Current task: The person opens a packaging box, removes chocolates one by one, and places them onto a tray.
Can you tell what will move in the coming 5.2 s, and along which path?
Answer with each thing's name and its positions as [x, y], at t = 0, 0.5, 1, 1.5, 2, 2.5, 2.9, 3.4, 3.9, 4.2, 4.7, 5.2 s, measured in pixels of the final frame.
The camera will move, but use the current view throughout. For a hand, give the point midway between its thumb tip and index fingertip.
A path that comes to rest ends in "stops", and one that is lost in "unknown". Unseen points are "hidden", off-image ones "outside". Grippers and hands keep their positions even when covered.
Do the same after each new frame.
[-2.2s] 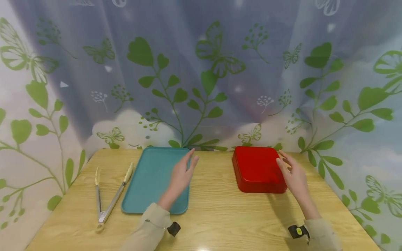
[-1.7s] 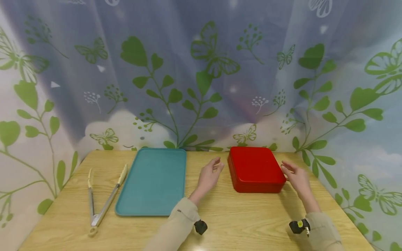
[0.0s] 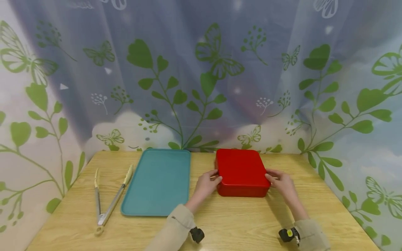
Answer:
red square tin box: [242, 178] [230, 181] [221, 186] [216, 191] [216, 195] stops
red square lid: [242, 168] [231, 170] [221, 174] [217, 180] [217, 183] [217, 183] [218, 183] [217, 181] [215, 179] [214, 175] [214, 171] [212, 167]
left hand: [219, 172] [208, 174] [197, 179] [192, 186] [190, 186] [188, 177] [189, 179] [189, 178] [187, 173] [187, 168] [185, 165] [184, 166]
right hand: [262, 170] [252, 173] [242, 177] [239, 182] [240, 184] [241, 172] [239, 174] [238, 174] [236, 170] [236, 168] stops

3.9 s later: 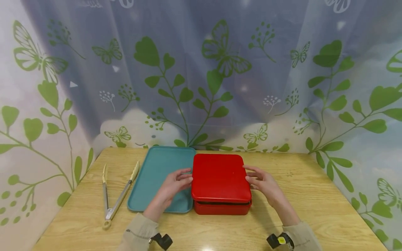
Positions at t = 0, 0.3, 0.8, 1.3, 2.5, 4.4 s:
red square lid: [220, 177] [219, 174] [220, 169] [217, 165] [229, 173] [287, 197]
left hand: [193, 171] [192, 166] [191, 163] [189, 164] [203, 170] unknown
right hand: [242, 169] [242, 167] [243, 164] [243, 165] [252, 168] [304, 187]

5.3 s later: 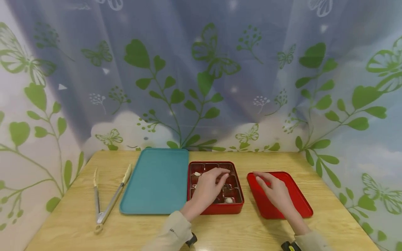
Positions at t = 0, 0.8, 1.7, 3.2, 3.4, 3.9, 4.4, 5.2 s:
metal tongs with cream tips: [108, 199] [108, 199] [109, 194] [138, 167] [144, 166] [159, 155] [184, 148] [194, 150]
left hand: [228, 171] [140, 166] [115, 183] [150, 160] [158, 161] [177, 156] [192, 152] [196, 158]
right hand: [252, 173] [230, 178] [229, 177] unknown

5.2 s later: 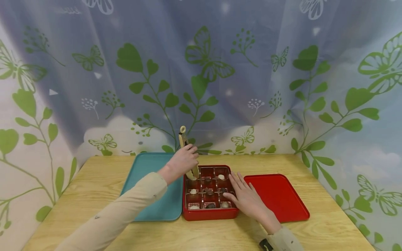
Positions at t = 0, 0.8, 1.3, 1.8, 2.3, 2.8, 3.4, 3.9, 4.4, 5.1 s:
metal tongs with cream tips: [188, 154] [160, 159] [123, 158] [112, 158] [115, 159] [119, 168] [145, 164] [179, 153] [200, 151] [206, 153]
white heart-shaped chocolate: [193, 178] [191, 170] [158, 164] [143, 167] stops
left hand: [191, 162] [176, 160] [144, 157] [132, 158] [133, 160] [140, 164] [165, 164] [193, 156] [205, 156] [209, 158]

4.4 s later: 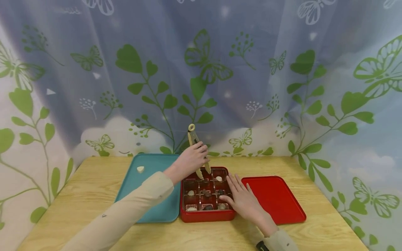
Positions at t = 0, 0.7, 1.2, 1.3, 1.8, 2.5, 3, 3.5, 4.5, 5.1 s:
metal tongs with cream tips: [199, 153] [204, 154] [201, 155] [197, 154] [166, 157] [121, 158] [129, 158] [129, 161] [160, 162] [194, 155]
dark brown chocolate: [205, 181] [206, 180] [207, 179] [208, 177] [198, 169] [157, 164] [158, 166] [161, 167] hidden [161, 167]
left hand: [204, 158] [207, 160] [204, 161] [202, 160] [182, 160] [143, 159] [147, 159] [147, 159] [178, 161] [204, 157]

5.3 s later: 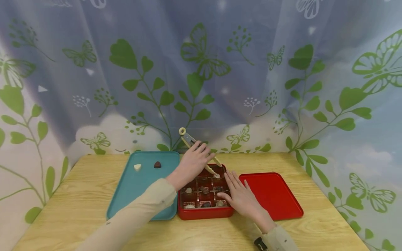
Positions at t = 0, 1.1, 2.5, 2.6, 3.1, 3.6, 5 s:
metal tongs with cream tips: [201, 152] [212, 153] [151, 151] [147, 151] [145, 153] [149, 153] [163, 163]
white round chocolate: [217, 176] [218, 176] [183, 159] [179, 159] [172, 163] stops
left hand: [209, 155] [216, 160] [166, 152] [163, 151] [159, 153] [162, 153] [178, 167]

